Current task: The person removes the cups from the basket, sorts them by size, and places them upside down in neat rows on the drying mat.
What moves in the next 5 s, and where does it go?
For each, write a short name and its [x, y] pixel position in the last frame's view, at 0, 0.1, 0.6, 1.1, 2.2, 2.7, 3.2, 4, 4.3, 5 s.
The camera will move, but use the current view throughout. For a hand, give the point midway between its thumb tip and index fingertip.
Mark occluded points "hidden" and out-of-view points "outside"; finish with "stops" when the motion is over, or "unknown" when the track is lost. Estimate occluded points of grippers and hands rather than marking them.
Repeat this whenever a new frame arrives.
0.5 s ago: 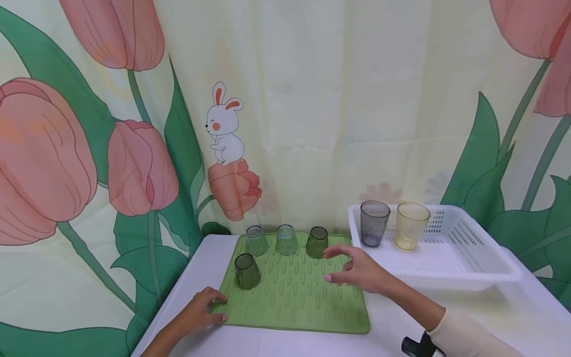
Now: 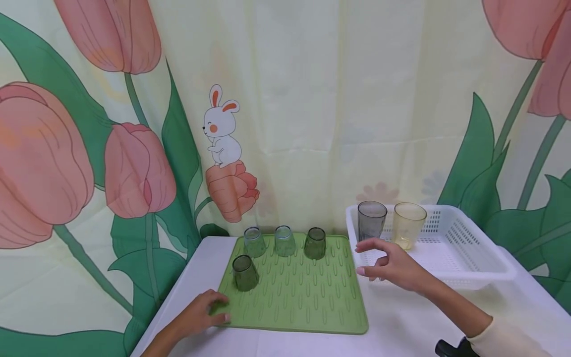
left hand: [231, 312] [234, 311] [252, 300] [273, 289] [286, 277] [285, 279] [286, 279] [302, 274] [306, 272] [312, 272]
right hand: [363, 261] [369, 257] [398, 236] [416, 217] [425, 201] [422, 209] [419, 214] [420, 217] [418, 218] [414, 221]

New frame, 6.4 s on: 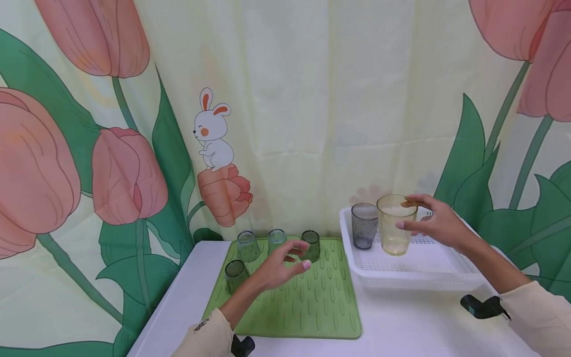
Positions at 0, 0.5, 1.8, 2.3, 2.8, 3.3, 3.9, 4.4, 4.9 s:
tall yellow translucent cup: [396, 225] [371, 250] [340, 285] [339, 280] [335, 279] [331, 274] [335, 269] [327, 273] [321, 276]
left hand: [312, 256] [329, 250] [344, 271] [341, 264] [335, 262] [320, 260] [312, 267] [309, 277] [305, 281]
right hand: [407, 211] [381, 239] [350, 274] [344, 288] [337, 309] [352, 303] [370, 275] [365, 270] [354, 271]

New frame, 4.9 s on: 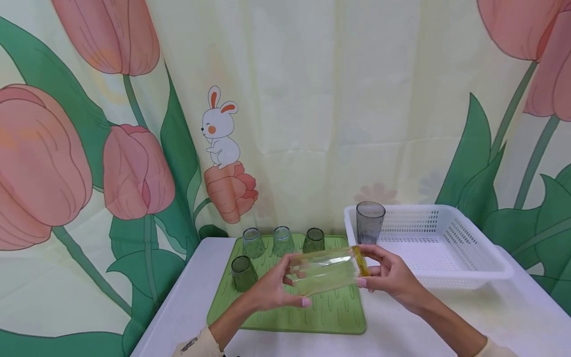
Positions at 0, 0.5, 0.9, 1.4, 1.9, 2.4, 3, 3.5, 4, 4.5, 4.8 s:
tall yellow translucent cup: [327, 272] [321, 273] [318, 273] [313, 273] [304, 274] [290, 265] [281, 263] stops
left hand: [311, 277] [305, 282] [293, 289] [271, 308] [244, 307] [229, 311] [227, 310] [226, 312] [226, 313] [227, 311] [236, 311]
right hand: [360, 267] [347, 265] [338, 261] [319, 257] [305, 258] [291, 249] [280, 247] [275, 250] [279, 248] [301, 241] [319, 239]

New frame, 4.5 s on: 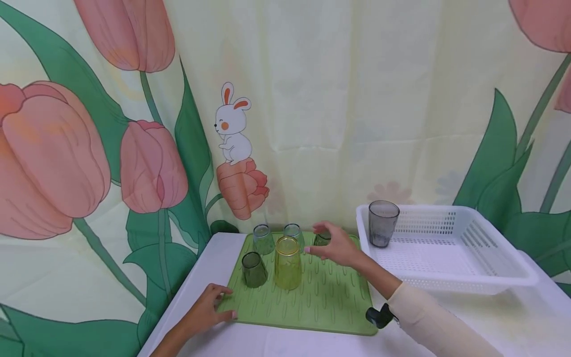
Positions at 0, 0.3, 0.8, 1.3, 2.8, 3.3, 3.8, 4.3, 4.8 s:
left hand: [237, 306] [246, 306] [267, 299] [291, 293] [332, 280] [341, 273] [344, 270] stops
right hand: [312, 239] [330, 238] [367, 232] [399, 216] [396, 211] [391, 213] [393, 213] [393, 216] [396, 212]

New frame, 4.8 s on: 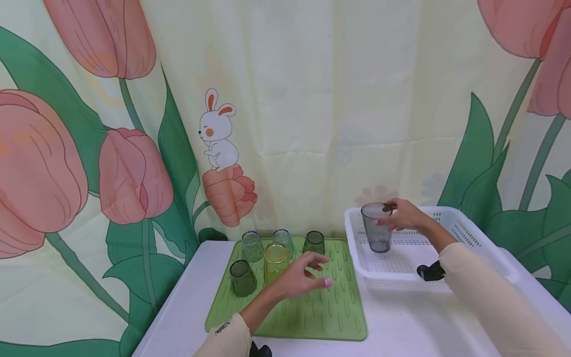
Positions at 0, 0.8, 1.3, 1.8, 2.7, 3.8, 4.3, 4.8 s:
tall gray translucent cup: [377, 228] [375, 225] [364, 248] [353, 271] [341, 278] stops
left hand: [334, 273] [332, 260] [337, 252] [348, 258] [342, 264] [333, 261] [322, 269] [320, 279]
right hand: [383, 214] [382, 210] [372, 235] [362, 259] [356, 269] [353, 305] [370, 291] [372, 277]

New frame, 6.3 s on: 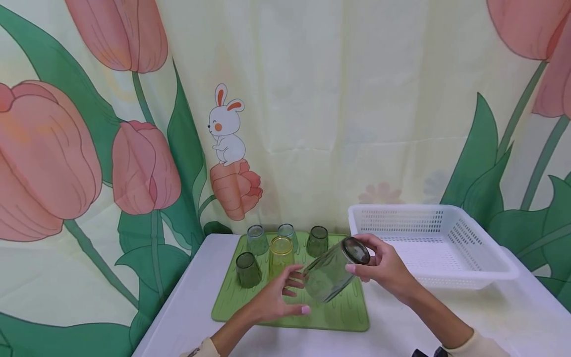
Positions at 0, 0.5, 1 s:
left hand: [310, 285] [296, 294] [286, 296]
right hand: [353, 256] [337, 254] [328, 253]

